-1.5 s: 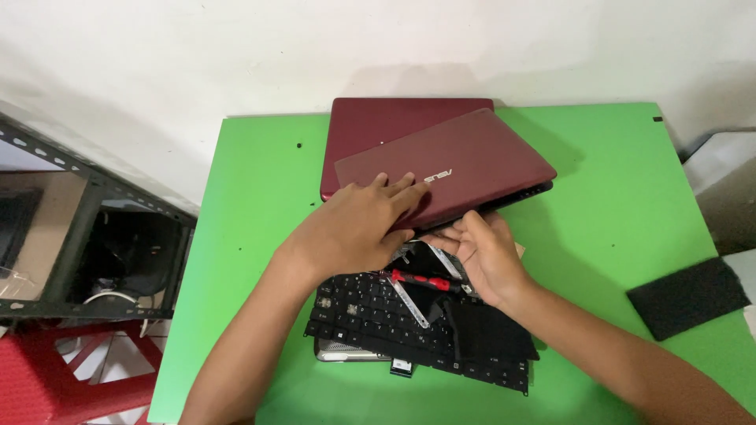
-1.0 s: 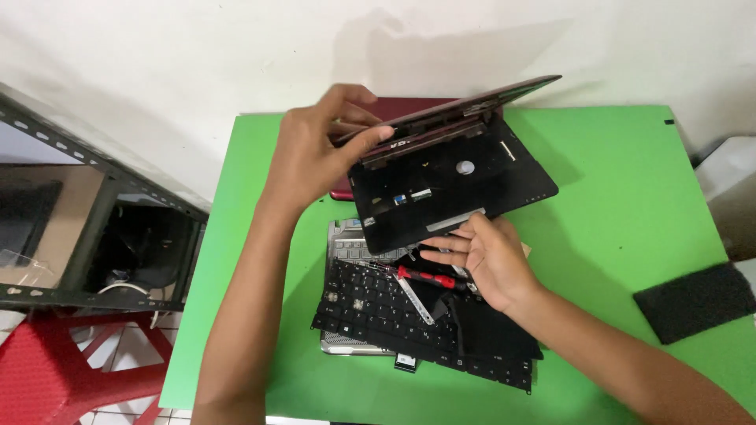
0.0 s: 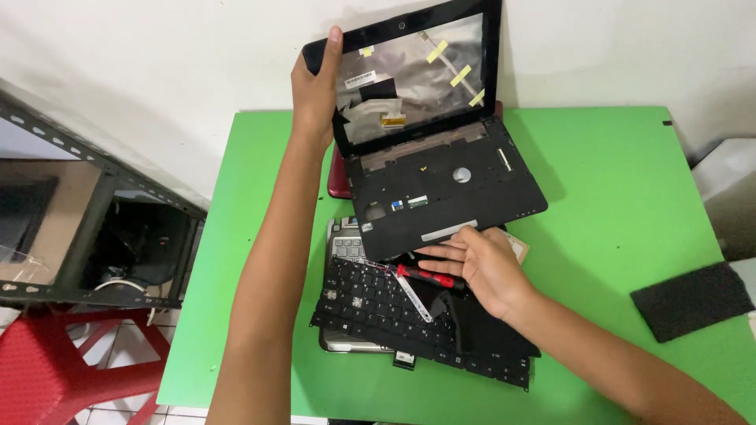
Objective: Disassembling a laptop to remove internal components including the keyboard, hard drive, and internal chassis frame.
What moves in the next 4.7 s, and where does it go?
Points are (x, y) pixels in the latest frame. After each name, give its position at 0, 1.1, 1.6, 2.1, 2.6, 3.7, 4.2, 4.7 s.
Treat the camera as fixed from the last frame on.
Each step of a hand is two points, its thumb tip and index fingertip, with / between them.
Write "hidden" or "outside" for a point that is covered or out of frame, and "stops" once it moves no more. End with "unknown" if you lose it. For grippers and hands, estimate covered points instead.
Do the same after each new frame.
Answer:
maroon ASUS netbook: (425, 142) (400, 147) (406, 179) (411, 190) (413, 199) (402, 191) (406, 191) (396, 180)
black palm rest cover: (444, 195) (401, 209) (402, 253) (411, 256) (409, 262) (401, 251) (406, 252) (404, 235)
hard drive with white label: (515, 248) (520, 251) (534, 225) (526, 218) stops
black fabric sheet: (490, 331) (490, 331) (490, 331) (490, 331) (490, 331) (490, 331) (473, 342) (473, 315)
left hand: (335, 33)/(344, 44) (321, 80)/(324, 98) (313, 102)/(315, 123) (330, 121)/(332, 140) (341, 122)/(342, 138) (368, 214)/(361, 188) (391, 313)/(406, 235) (388, 289)/(401, 243)
right hand: (455, 229)/(464, 254) (513, 281)/(541, 228) (545, 230)/(554, 203) (490, 210)/(489, 201) (489, 218)/(487, 207) (500, 370)/(509, 302) (506, 384)/(512, 311) (511, 346)/(507, 310)

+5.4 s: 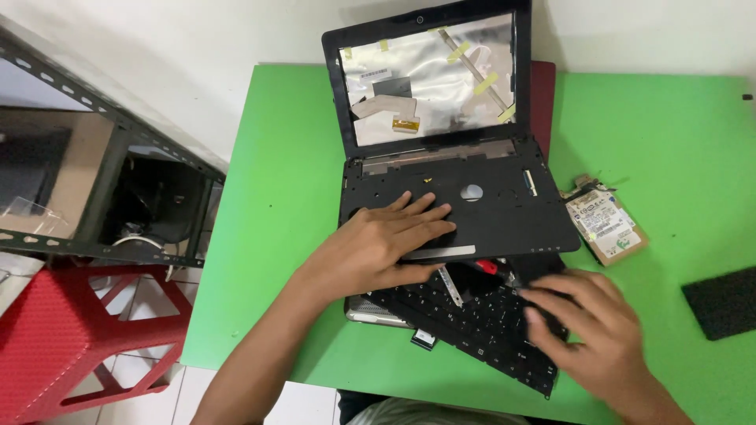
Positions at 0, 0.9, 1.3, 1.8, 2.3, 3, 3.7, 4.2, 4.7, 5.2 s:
maroon ASUS netbook: (439, 149) (442, 165) (446, 171) (441, 147) (434, 141) (417, 133) (415, 138) (445, 166) (437, 187) (437, 186)
black palm rest cover: (454, 209) (455, 230) (447, 241) (445, 220) (439, 211) (423, 198) (423, 199) (446, 238) (440, 255) (438, 255)
red and black screwdriver: (487, 268) (671, 241) (650, 204) (558, 232) (541, 219) (520, 202) (543, 168) (653, 128) (661, 148) (562, 195)
black fabric sheet: (537, 277) (571, 290) (571, 290) (563, 284) (573, 286) (578, 248) (607, 258) stops
metal drive caddy with black liner: (472, 280) (472, 280) (472, 280) (472, 280) (472, 280) (501, 246) (532, 198) (600, 140) (574, 160) (573, 147)
left hand: (438, 274)/(453, 224) (446, 289)/(457, 265) (433, 293)/(433, 274) (420, 288)/(418, 255) (414, 268)/(412, 246) (399, 257)/(397, 232) (395, 259)/(394, 239) (425, 304)/(427, 275) (428, 314)/(432, 288) (436, 238)/(433, 209)
right hand: (526, 310)/(526, 295) (712, 270)/(705, 245) (689, 196)/(660, 199) (519, 264)/(513, 234) (483, 237)/(497, 191) (485, 207)/(494, 207) (518, 187)/(521, 176) (619, 141)/(623, 142) (607, 164)/(658, 136) (568, 175)/(543, 193)

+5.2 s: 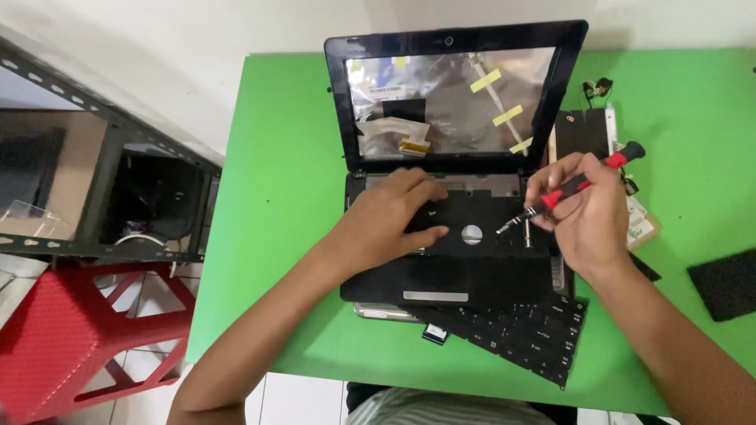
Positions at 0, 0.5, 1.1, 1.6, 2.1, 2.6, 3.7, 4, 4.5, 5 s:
maroon ASUS netbook: (444, 177) (447, 176) (450, 171) (449, 172) (447, 173) (448, 169) (451, 163) (449, 166) (446, 171) (445, 176)
black palm rest cover: (446, 248) (446, 247) (451, 243) (449, 240) (449, 242) (449, 240) (448, 228) (446, 234) (447, 241) (447, 248)
red and black screwdriver: (576, 185) (607, 167) (647, 163) (612, 172) (632, 144) (622, 142) stops
left hand: (445, 231)/(441, 201) (462, 241)/(455, 188) (446, 216)/(450, 200) (446, 221)/(448, 206) (444, 222)/(408, 171) (428, 196)/(421, 175) (460, 217)/(424, 167) (452, 204)/(423, 168) (434, 200)/(428, 166) (447, 318)/(457, 254)
right hand: (581, 163)/(554, 182) (569, 164)/(599, 156) (609, 163)/(627, 155) (583, 188)/(593, 170) (620, 149)/(616, 146) (608, 148)/(603, 146) (607, 147)/(596, 149) (615, 141)/(601, 143) stops

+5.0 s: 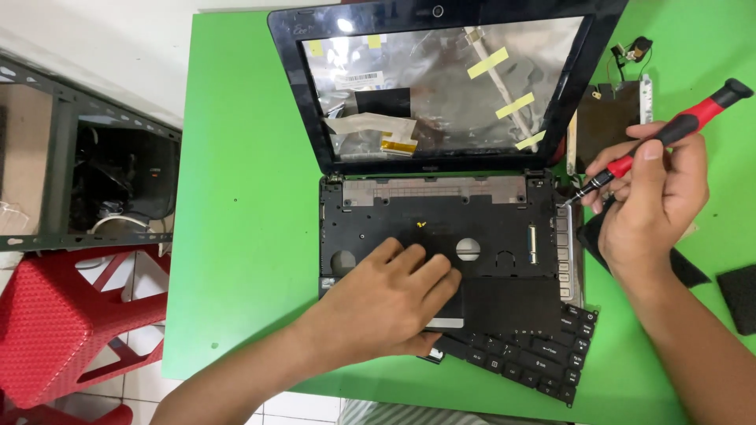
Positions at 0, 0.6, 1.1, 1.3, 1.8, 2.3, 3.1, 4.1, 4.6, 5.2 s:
maroon ASUS netbook: (437, 177) (436, 179) (436, 178) (443, 178) (447, 204) (449, 214) (432, 185) (410, 166) stops
black palm rest cover: (439, 263) (441, 263) (438, 264) (446, 260) (459, 260) (483, 263) (476, 241) (452, 227) (448, 234) (451, 233)
red and black screwdriver: (659, 142) (658, 143) (663, 140) (671, 135) (690, 149) (676, 183) (643, 296) (586, 271) (595, 275) (596, 274)
left hand: (439, 342)/(450, 274) (450, 341)/(447, 284) (446, 337)/(447, 281) (448, 337)/(440, 297) (456, 317)/(443, 291) (467, 306)/(407, 303) (528, 322)/(527, 230) (499, 324)/(513, 238) (493, 311)/(540, 262) (523, 295)/(543, 266)
right hand: (653, 141)/(635, 136) (653, 143)/(634, 136) (659, 141)/(637, 136) (662, 138)/(640, 134) (686, 151)/(659, 145) (653, 205)/(629, 192) (619, 270)/(609, 174) (536, 261)/(572, 184) (538, 267)/(576, 183) (535, 256)/(576, 172)

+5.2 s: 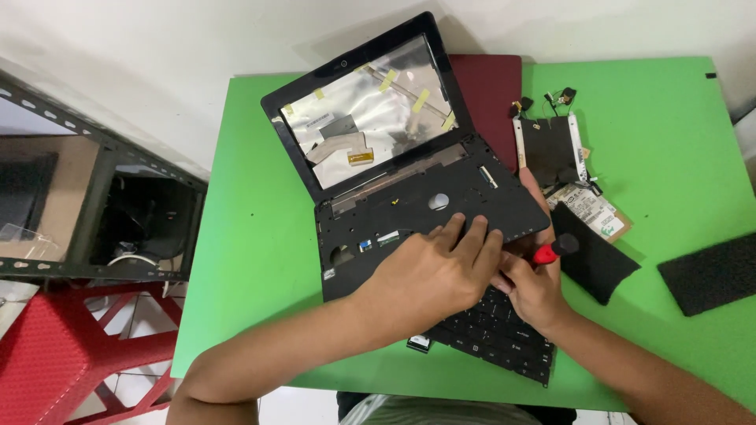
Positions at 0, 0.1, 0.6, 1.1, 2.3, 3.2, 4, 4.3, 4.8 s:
maroon ASUS netbook: (396, 172) (396, 173) (395, 175) (400, 174) (388, 172) (389, 170) (383, 166) stops
red and black screwdriver: (546, 254) (546, 254) (541, 248) (541, 243) (540, 233) (545, 223) (543, 220) stops
left hand: (482, 258)/(494, 232) (487, 263)/(492, 235) (500, 274)/(478, 238) (481, 267)/(490, 226) (488, 250)/(491, 204) (501, 245)/(499, 206) (495, 266)/(501, 191) (502, 253)/(498, 190) (505, 253)/(499, 194)
right hand: (497, 243)/(522, 176) (498, 244)/(523, 177) (496, 251)/(517, 187) (498, 241)/(522, 180) (500, 242)/(494, 206) (502, 239)/(509, 185) (505, 216)/(497, 211) (508, 215)/(503, 213) (496, 216)/(494, 216)

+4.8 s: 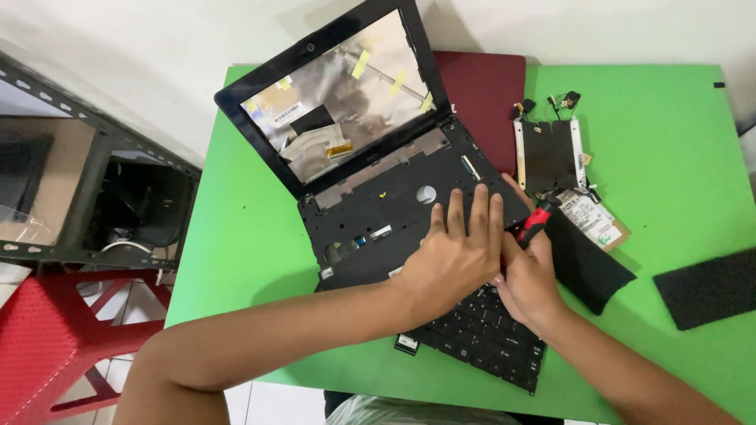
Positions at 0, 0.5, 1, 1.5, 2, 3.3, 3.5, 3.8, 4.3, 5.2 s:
maroon ASUS netbook: (378, 163) (376, 160) (375, 156) (367, 156) (365, 162) (369, 163) (369, 163) (366, 160) (367, 156) (356, 156)
black palm rest cover: (410, 218) (406, 212) (412, 214) (397, 227) (394, 224) (395, 229) (395, 227) (395, 225) (393, 221) (382, 184)
red and black screwdriver: (535, 222) (539, 222) (535, 221) (528, 220) (522, 226) (522, 224) (522, 225) (519, 225) (516, 227) (515, 220)
left hand: (498, 258)/(495, 198) (452, 226)/(457, 185) (465, 264)/(462, 167) (448, 242)/(458, 177) (436, 188)/(434, 147) (420, 187)/(376, 170) (419, 177)/(379, 175) (419, 175)/(392, 174) (431, 171)/(419, 156) (402, 116)/(390, 108)
right hand: (491, 221)/(489, 221) (487, 236)/(495, 254) (487, 240)/(517, 270) (475, 250)/(492, 179) (473, 258)/(483, 269) (473, 251)/(469, 204) (474, 254)/(477, 192) (474, 255)/(480, 189) (472, 253)/(479, 192) (471, 244)/(479, 194)

